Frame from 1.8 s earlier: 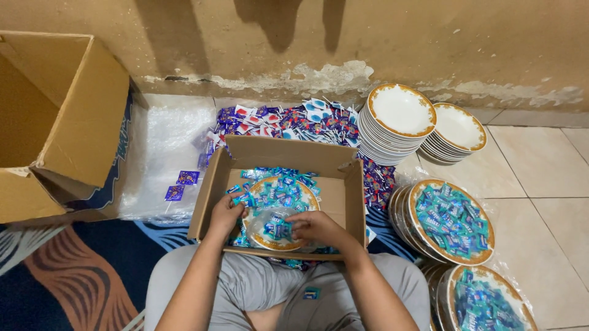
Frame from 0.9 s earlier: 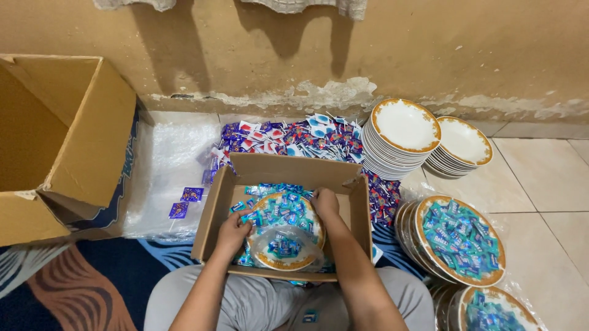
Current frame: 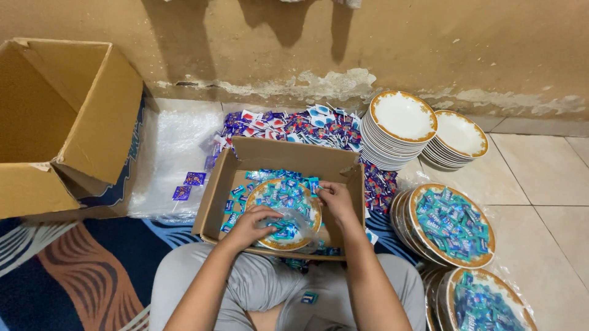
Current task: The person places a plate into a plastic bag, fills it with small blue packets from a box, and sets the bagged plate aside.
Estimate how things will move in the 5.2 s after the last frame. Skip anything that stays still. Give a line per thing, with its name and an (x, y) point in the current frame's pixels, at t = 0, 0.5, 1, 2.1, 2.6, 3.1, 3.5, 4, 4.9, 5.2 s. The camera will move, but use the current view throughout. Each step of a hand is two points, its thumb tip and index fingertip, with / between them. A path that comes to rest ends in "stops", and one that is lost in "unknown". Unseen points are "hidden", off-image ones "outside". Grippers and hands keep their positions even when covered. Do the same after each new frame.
small blue packet: (315, 187) (312, 188) (311, 188) (291, 204) hidden hidden hidden hidden hidden hidden
small blue packet: hidden hidden (249, 189) (247, 191) (251, 190) (254, 194) (274, 222) (292, 224) hidden hidden
small blue packet: hidden hidden hidden hidden hidden (311, 182) (332, 198) (330, 197) stops
left hand: (275, 227)/(281, 216) (242, 199)/(245, 194) (241, 199)/(243, 199) (247, 191)/(251, 193) (252, 193)/(255, 191) (257, 199)/(256, 194) (275, 227)/(281, 217) (282, 222)/(293, 214) (285, 174)/(288, 172) (292, 178)/(294, 176)
right hand: (317, 189)/(319, 185) (313, 191)/(315, 187) (310, 191)/(312, 186) (296, 207)/(291, 202) (295, 187)/(299, 175) (313, 188)/(314, 184) (329, 205)/(329, 196) (327, 204)/(328, 195) (326, 200)/(322, 191) (323, 203)/(322, 194)

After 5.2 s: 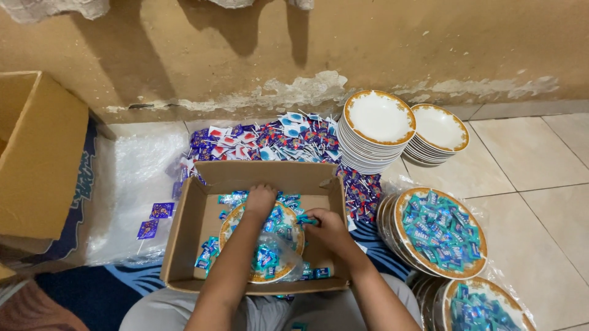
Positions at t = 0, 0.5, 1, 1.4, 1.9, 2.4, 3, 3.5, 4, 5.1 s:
small blue packet: (306, 220) (296, 230) (265, 252) hidden hidden hidden hidden hidden hidden hidden
small blue packet: hidden (238, 206) (238, 221) (236, 221) (236, 220) (255, 245) hidden hidden hidden hidden
small blue packet: hidden hidden hidden (289, 203) (291, 206) (306, 217) (306, 219) (303, 218) (301, 219) (260, 253)
small blue packet: hidden hidden hidden hidden hidden hidden hidden (238, 196) (238, 194) (232, 228)
left hand: (271, 197)/(273, 194) (234, 209)/(234, 202) (233, 225)/(232, 217) (231, 224)/(230, 216) (233, 225)/(232, 216) (250, 249)/(253, 238) (236, 204)/(242, 201) (236, 195)/(236, 196) (237, 195)/(235, 193) (226, 227)/(225, 222)
right hand: (303, 228)/(301, 217) (293, 238)/(290, 228) (269, 258)/(263, 247) (293, 205)/(289, 197) (296, 213)/(293, 209) (305, 224)/(301, 210) (303, 222)/(298, 211) (300, 221)/(294, 212) (299, 223)/(293, 214) (263, 257)/(254, 244)

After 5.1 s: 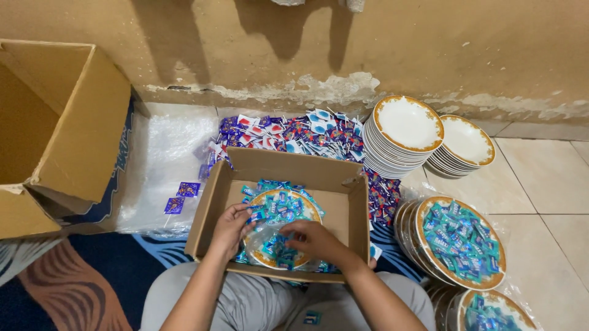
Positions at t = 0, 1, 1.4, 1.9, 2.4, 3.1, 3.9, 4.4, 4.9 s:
small blue packet: (256, 213) (256, 207) (257, 211) (280, 248) hidden hidden hidden hidden hidden
small blue packet: hidden hidden (299, 191) (323, 201) (317, 203) (314, 206) hidden hidden hidden
left hand: (250, 211)/(249, 206) (252, 207)/(251, 204) (252, 209)/(251, 204) (284, 250)/(289, 244) (240, 224)/(241, 219) (229, 215)/(232, 214) (237, 215)/(237, 213) (237, 219)/(238, 214) (249, 220)/(246, 208)
right hand: (286, 243)/(279, 230) (286, 186)/(286, 188) (299, 190)/(302, 190) (330, 207)/(327, 199) (325, 210)/(322, 202) (321, 214)/(318, 206) (320, 248)/(321, 242) (316, 267)/(317, 257) (333, 230)/(332, 226)

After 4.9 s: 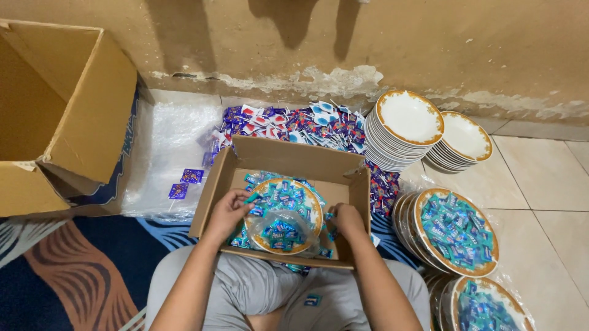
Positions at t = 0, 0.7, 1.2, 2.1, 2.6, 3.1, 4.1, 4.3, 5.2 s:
small blue packet: (329, 216) (328, 214) (326, 215) (288, 232) hidden hidden hidden hidden hidden
small blue packet: hidden hidden hidden hidden hidden hidden hidden (325, 224) (312, 219)
left hand: (252, 207)/(249, 195) (243, 211)/(246, 202) (236, 233)/(233, 229) (240, 214)/(239, 212) (235, 210)/(237, 199) (234, 209)/(241, 196) (243, 212)/(245, 202) (243, 241)/(241, 223) (237, 234)/(238, 223)
right hand: (333, 220)/(332, 215) (330, 218)/(330, 213) (326, 220)/(327, 215) (293, 236)/(289, 228) (324, 219)/(323, 216) (322, 261)/(321, 249) (331, 224)/(329, 222) (330, 223)/(328, 222) (317, 218)/(315, 213)

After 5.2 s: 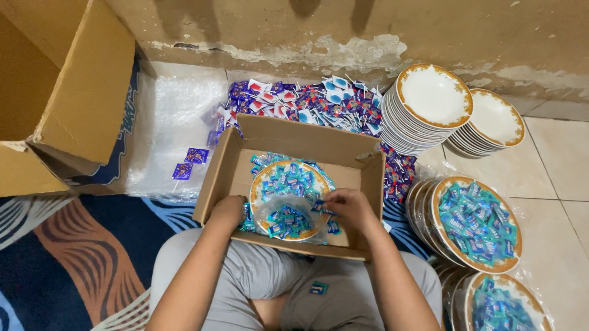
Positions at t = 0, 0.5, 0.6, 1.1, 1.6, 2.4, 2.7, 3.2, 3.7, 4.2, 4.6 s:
small blue packet: (320, 206) (287, 220) hidden hidden hidden hidden hidden hidden hidden hidden hidden
small blue packet: hidden hidden hidden hidden (248, 204) (252, 198) (269, 207) hidden hidden hidden hidden
left hand: (243, 217)/(244, 205) (241, 211)/(240, 205) (241, 211)/(241, 205) (244, 213)/(244, 206) (242, 211)/(244, 202) (256, 208)/(260, 194) (272, 218)/(276, 203) (246, 194)/(249, 192) (249, 221)/(247, 215) (231, 205)/(239, 198) (237, 203)/(243, 196)
right hand: (326, 205)/(324, 200) (292, 224)/(287, 219) (282, 231)/(277, 231) (280, 220)/(283, 209) (335, 228)/(333, 216) (339, 246)/(334, 241) (346, 250)/(338, 244) (342, 244)/(337, 240) (327, 230)/(326, 224) (320, 213)/(309, 200) (326, 206)/(322, 195)

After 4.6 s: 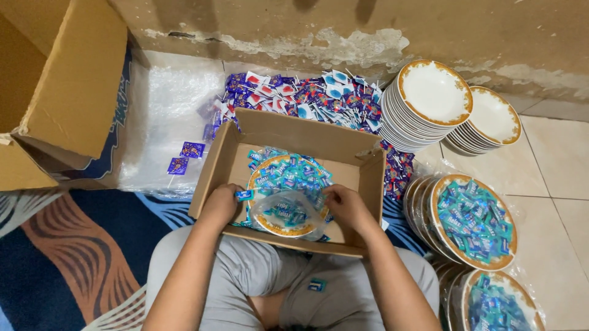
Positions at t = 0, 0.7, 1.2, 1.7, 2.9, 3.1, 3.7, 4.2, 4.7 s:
small blue packet: (244, 195) (248, 195) (268, 201) hidden hidden hidden hidden hidden hidden
small blue packet: hidden hidden hidden hidden (327, 203) (314, 212) hidden hidden hidden
small blue packet: hidden hidden hidden hidden hidden hidden (250, 187) (262, 192) (271, 196)
left hand: (236, 200)/(241, 193) (241, 199)/(244, 193) (264, 208)/(270, 200) (243, 191)/(245, 185) (242, 204)/(240, 200) (240, 200)/(238, 198) (245, 192)/(245, 187) (258, 197)/(259, 190) (264, 203)/(267, 194)
right hand: (326, 204)/(321, 192) (320, 241)/(325, 235) (333, 225)/(336, 218) (332, 220)/(335, 211) (325, 209)/(330, 201) (310, 217)/(314, 208) (344, 196)/(347, 194) (318, 241)/(321, 220) (322, 241)/(321, 236)

